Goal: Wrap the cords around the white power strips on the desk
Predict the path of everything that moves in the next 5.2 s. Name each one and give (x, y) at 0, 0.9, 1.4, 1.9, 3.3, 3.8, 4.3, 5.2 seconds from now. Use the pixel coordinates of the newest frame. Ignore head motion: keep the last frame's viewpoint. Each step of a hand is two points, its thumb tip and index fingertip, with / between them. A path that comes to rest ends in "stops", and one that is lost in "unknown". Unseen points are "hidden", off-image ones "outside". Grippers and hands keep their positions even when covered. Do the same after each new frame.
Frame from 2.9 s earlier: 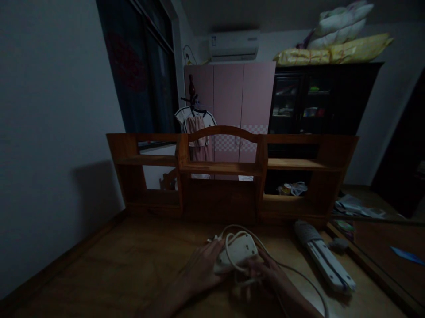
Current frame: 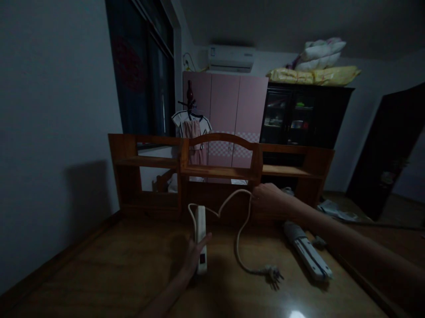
white power strip with cord: (201, 238) (222, 244) (234, 265) (224, 254) (217, 273) (216, 278) (214, 275) (202, 251)
left hand: (208, 234)/(205, 236) (218, 258)/(213, 233) (224, 278)/(225, 247) (222, 267)/(217, 240) (223, 257)/(234, 267) unknown
right hand: (252, 194)/(258, 195) (251, 258)/(244, 260) (246, 233)/(240, 209) (227, 221)/(231, 221) (246, 239)/(237, 231) (242, 219)/(239, 221) (234, 217)/(230, 223) (228, 235)/(219, 226)

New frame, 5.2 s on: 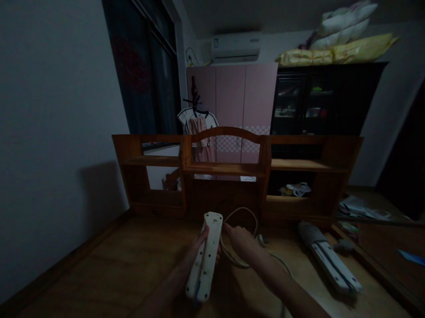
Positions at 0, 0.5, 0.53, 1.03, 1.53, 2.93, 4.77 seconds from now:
white power strip with cord: (205, 255) (200, 247) (199, 247) (195, 233) (218, 246) (200, 246) (226, 283)
left hand: (209, 227)/(219, 241) (201, 223)/(207, 231) (201, 223)/(206, 229) (201, 224)/(195, 215) (219, 251)/(221, 235) (200, 226)/(202, 235) (232, 277)/(241, 260)
right hand: (234, 238)/(225, 228) (241, 239)/(232, 233) (241, 239)/(232, 234) (239, 233)/(237, 238) (228, 243)/(227, 247) (231, 230)/(221, 226) (225, 233)/(224, 236)

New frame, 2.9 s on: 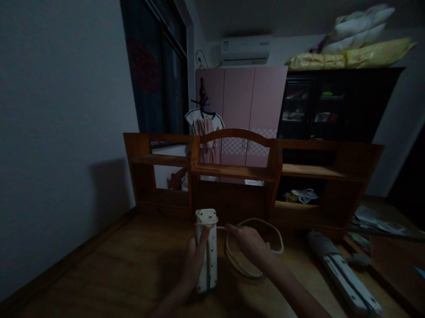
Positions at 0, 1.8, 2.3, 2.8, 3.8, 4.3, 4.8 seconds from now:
white power strip with cord: (207, 250) (236, 293) (221, 275) (214, 263) (214, 259) (218, 256) (213, 252)
left hand: (208, 229)/(209, 238) (243, 287)/(251, 268) (235, 269)/(231, 251) unknown
right hand: (238, 235)/(228, 230) (236, 239)/(234, 242) (234, 237)/(229, 241) (238, 238)/(232, 233) (228, 236)/(234, 242) (229, 227)/(236, 238) (230, 230)/(233, 235)

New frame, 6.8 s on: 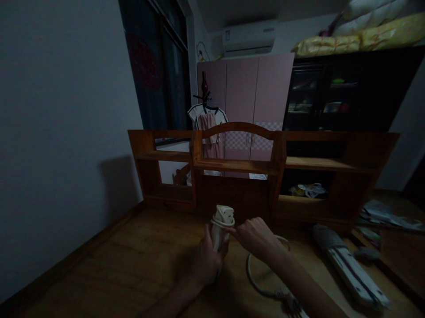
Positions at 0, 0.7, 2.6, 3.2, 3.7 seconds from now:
white power strip with cord: (220, 237) (211, 238) (220, 240) stops
right hand: (229, 230)/(244, 238) (243, 232)/(241, 235) (230, 229)/(238, 232) (231, 229)/(238, 234) unknown

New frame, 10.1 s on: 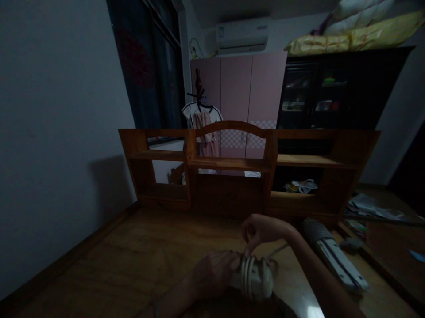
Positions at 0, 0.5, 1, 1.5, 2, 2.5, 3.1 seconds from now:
white power strip with cord: (244, 276) (234, 252) (221, 234) (226, 241) (224, 240) (226, 242) (223, 239)
left hand: (235, 275)/(244, 261) (228, 262)/(230, 234) (220, 243)/(216, 220) (223, 251)/(222, 227) (220, 248)/(221, 230) (222, 250)/(223, 236) (220, 246)/(218, 225)
right hand: (248, 256)/(248, 244) (235, 228)/(245, 226) (242, 239)/(225, 219) (236, 264)/(222, 221) (238, 253)/(223, 227) (241, 257)/(228, 231) (234, 254)/(223, 229)

